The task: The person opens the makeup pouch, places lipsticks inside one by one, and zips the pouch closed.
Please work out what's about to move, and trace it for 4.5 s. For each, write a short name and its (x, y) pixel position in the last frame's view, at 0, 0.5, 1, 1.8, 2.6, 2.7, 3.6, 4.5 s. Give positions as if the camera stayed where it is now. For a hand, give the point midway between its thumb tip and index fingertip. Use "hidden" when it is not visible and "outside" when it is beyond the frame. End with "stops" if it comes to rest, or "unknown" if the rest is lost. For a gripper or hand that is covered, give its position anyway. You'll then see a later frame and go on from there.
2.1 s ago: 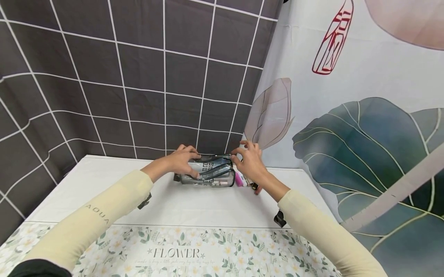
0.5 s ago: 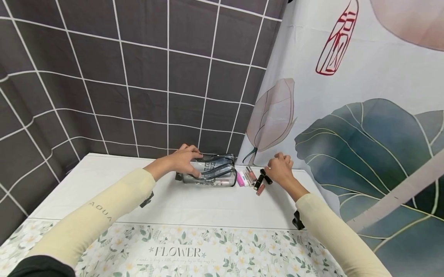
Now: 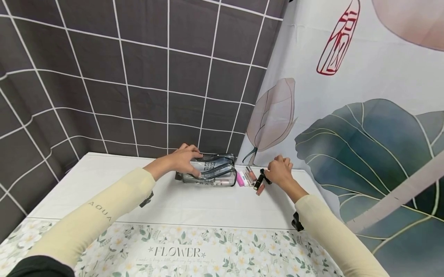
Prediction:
black lipstick with silver band: (266, 178) (265, 175) (265, 174) (266, 172) (258, 163) (257, 161) (246, 155) (233, 150)
right hand: (271, 173) (273, 180) (275, 182) (276, 180) (267, 170) (266, 170) (253, 162) (242, 154)

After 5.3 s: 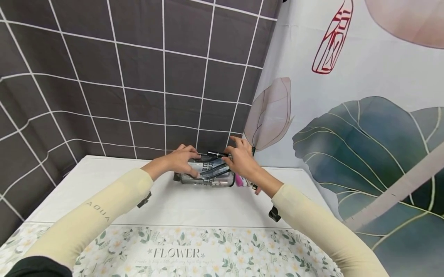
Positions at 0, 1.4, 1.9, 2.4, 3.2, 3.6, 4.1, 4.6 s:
right hand: (225, 157) (218, 161) (223, 159) (232, 156) (245, 159) (253, 168) (257, 179) (260, 186)

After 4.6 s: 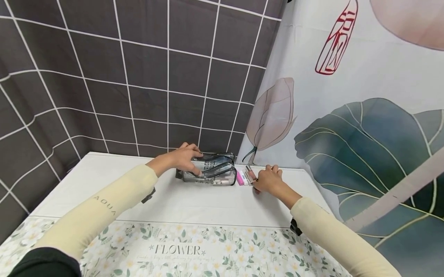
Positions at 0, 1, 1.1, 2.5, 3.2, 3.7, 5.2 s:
coral pink lipstick tube: hidden hidden hidden (257, 165) (248, 156) (239, 152) (222, 154)
right hand: (261, 186) (263, 191) (264, 191) (265, 171) (254, 161) (246, 156) (230, 158)

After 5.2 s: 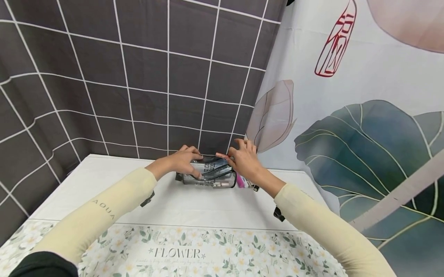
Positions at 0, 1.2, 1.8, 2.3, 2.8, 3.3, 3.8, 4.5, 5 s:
black lipstick with gold band: (256, 187) (256, 187) (256, 187) (256, 187) (256, 187) hidden hidden hidden (261, 174)
right hand: (230, 160) (226, 159) (241, 153) (252, 162) (257, 177) (257, 187) (260, 189) (263, 190) (268, 184)

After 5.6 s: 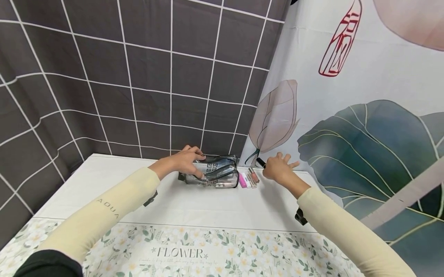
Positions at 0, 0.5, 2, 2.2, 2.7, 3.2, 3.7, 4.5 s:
black lipstick with gold band: (262, 162) (257, 157) (229, 153) (226, 155) (217, 158) hidden hidden hidden
right hand: (272, 171) (269, 163) (240, 156) (237, 157) (228, 159) (225, 162) (231, 156) (246, 158)

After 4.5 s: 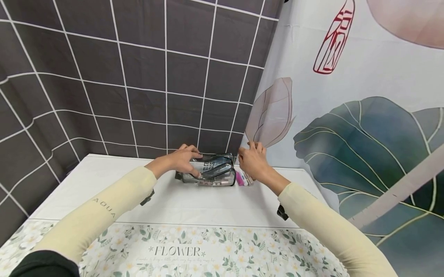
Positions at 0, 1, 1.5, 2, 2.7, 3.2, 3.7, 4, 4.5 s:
pink lip gloss with silver cap: (251, 173) (251, 173) (251, 173) (251, 173) (253, 171) (255, 169) (255, 168) (255, 167) (250, 161)
right hand: (242, 156) (252, 172) (254, 179) (256, 176) (260, 176) (261, 175) (263, 174) (263, 170) (260, 166)

